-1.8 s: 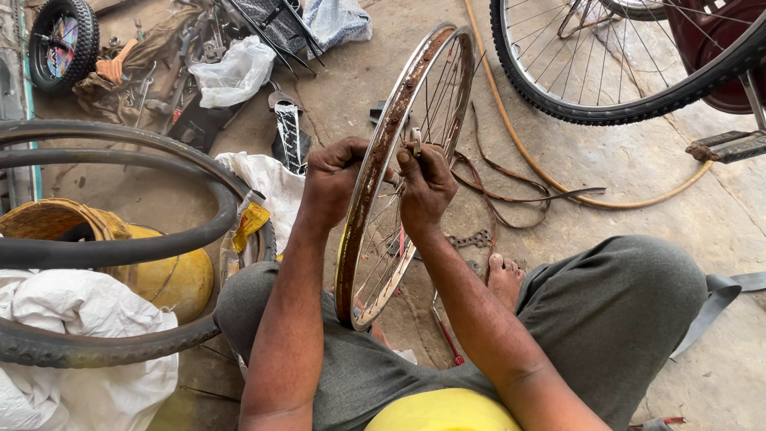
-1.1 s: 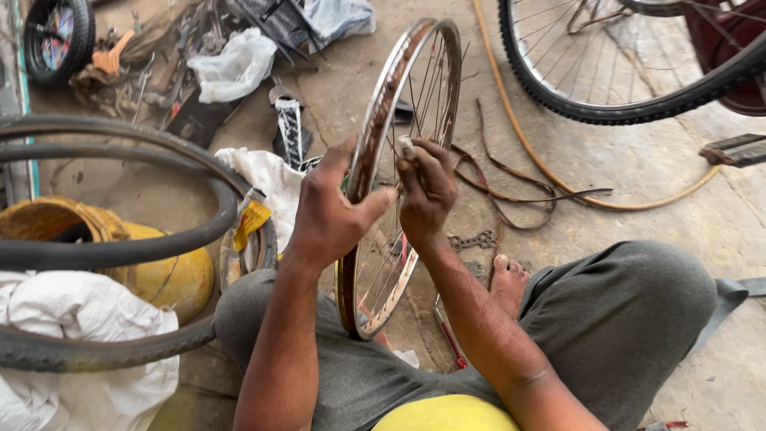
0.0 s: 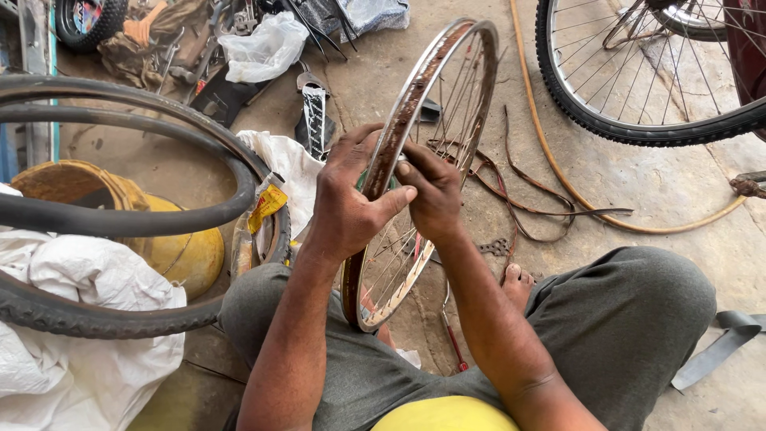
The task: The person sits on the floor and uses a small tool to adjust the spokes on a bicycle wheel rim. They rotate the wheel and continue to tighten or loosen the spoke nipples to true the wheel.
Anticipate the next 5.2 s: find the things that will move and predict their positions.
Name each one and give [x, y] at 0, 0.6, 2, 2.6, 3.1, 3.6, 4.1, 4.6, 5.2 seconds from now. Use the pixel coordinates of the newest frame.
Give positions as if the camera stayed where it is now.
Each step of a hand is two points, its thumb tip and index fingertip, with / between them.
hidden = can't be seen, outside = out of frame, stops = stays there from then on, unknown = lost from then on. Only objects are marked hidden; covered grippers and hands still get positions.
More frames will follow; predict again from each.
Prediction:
rusty spoked bicycle wheel rim: [419, 174] [424, 175] [410, 177] [446, 143] [427, 144] [431, 143] [430, 146] [419, 157] [429, 164]
small metal spoke wrench: hidden hidden [392, 162] [403, 162] [412, 163] hidden hidden hidden hidden
left hand: [407, 191]/[391, 133] [439, 197]/[403, 120] [413, 176]/[395, 144] [429, 202]/[425, 156] [430, 186]/[391, 120] [446, 187]/[408, 126] [452, 190]/[410, 129] [420, 179]/[397, 141] [428, 191]/[400, 135]
right hand: [406, 167]/[400, 146] [421, 144]/[404, 141] [402, 172]/[395, 158] [440, 164]/[438, 157] [424, 169]/[417, 159] [423, 181]/[420, 168] [443, 159]/[423, 154] [413, 187]/[400, 190] [421, 172]/[414, 167]

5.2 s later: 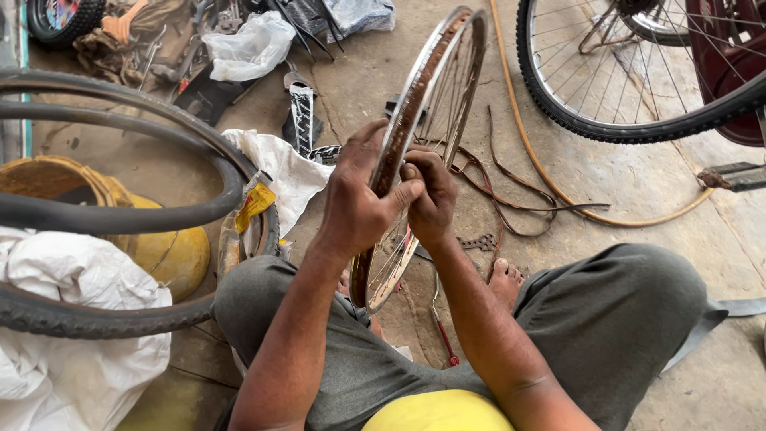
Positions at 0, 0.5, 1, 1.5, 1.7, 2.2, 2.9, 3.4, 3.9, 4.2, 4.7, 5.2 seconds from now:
rusty spoked bicycle wheel rim: [419, 159] [423, 158] [420, 162] [423, 157] [425, 159] [423, 170] [422, 162] [423, 161] [428, 155] [419, 165] [407, 147] [389, 138]
small metal spoke wrench: hidden hidden hidden hidden hidden [418, 168] hidden hidden hidden hidden [430, 163] [490, 142]
left hand: [419, 185]/[391, 130] [432, 195]/[402, 128] [451, 198]/[413, 125] [431, 192]/[404, 135] [424, 190]/[403, 135] [421, 193]/[406, 148] [440, 199]/[413, 132] [450, 187]/[427, 142] [446, 188]/[424, 140] [439, 182]/[410, 121] [406, 189]/[401, 163] [353, 147]/[329, 112]
right hand: [411, 168]/[404, 163] [420, 172]/[417, 163] [434, 144]/[410, 142] [424, 165]/[411, 164] [429, 166]/[420, 161] [423, 175]/[419, 165] [426, 171]/[411, 164] [435, 153]/[418, 147] [435, 169]/[429, 158] [423, 194]/[416, 191] [446, 172]/[442, 163] [501, 139]/[491, 144]

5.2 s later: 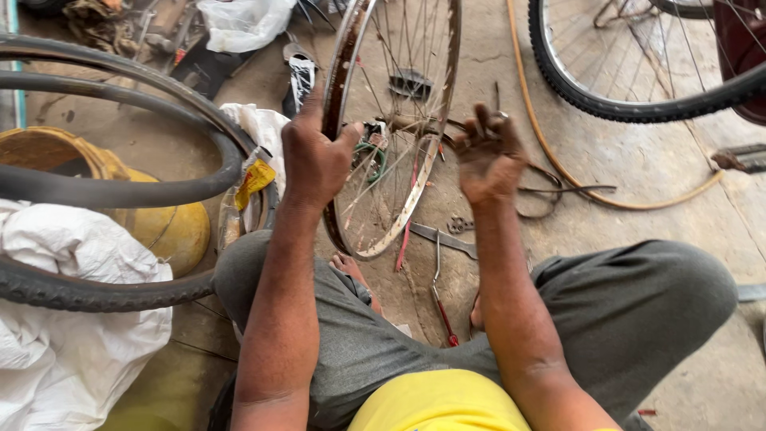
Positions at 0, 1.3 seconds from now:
rusty spoked bicycle wheel rim: [393, 114] [412, 114]
left hand: [355, 123]/[330, 85] [395, 128]/[375, 91]
right hand: [509, 117]/[498, 122] [364, 159]/[365, 165]

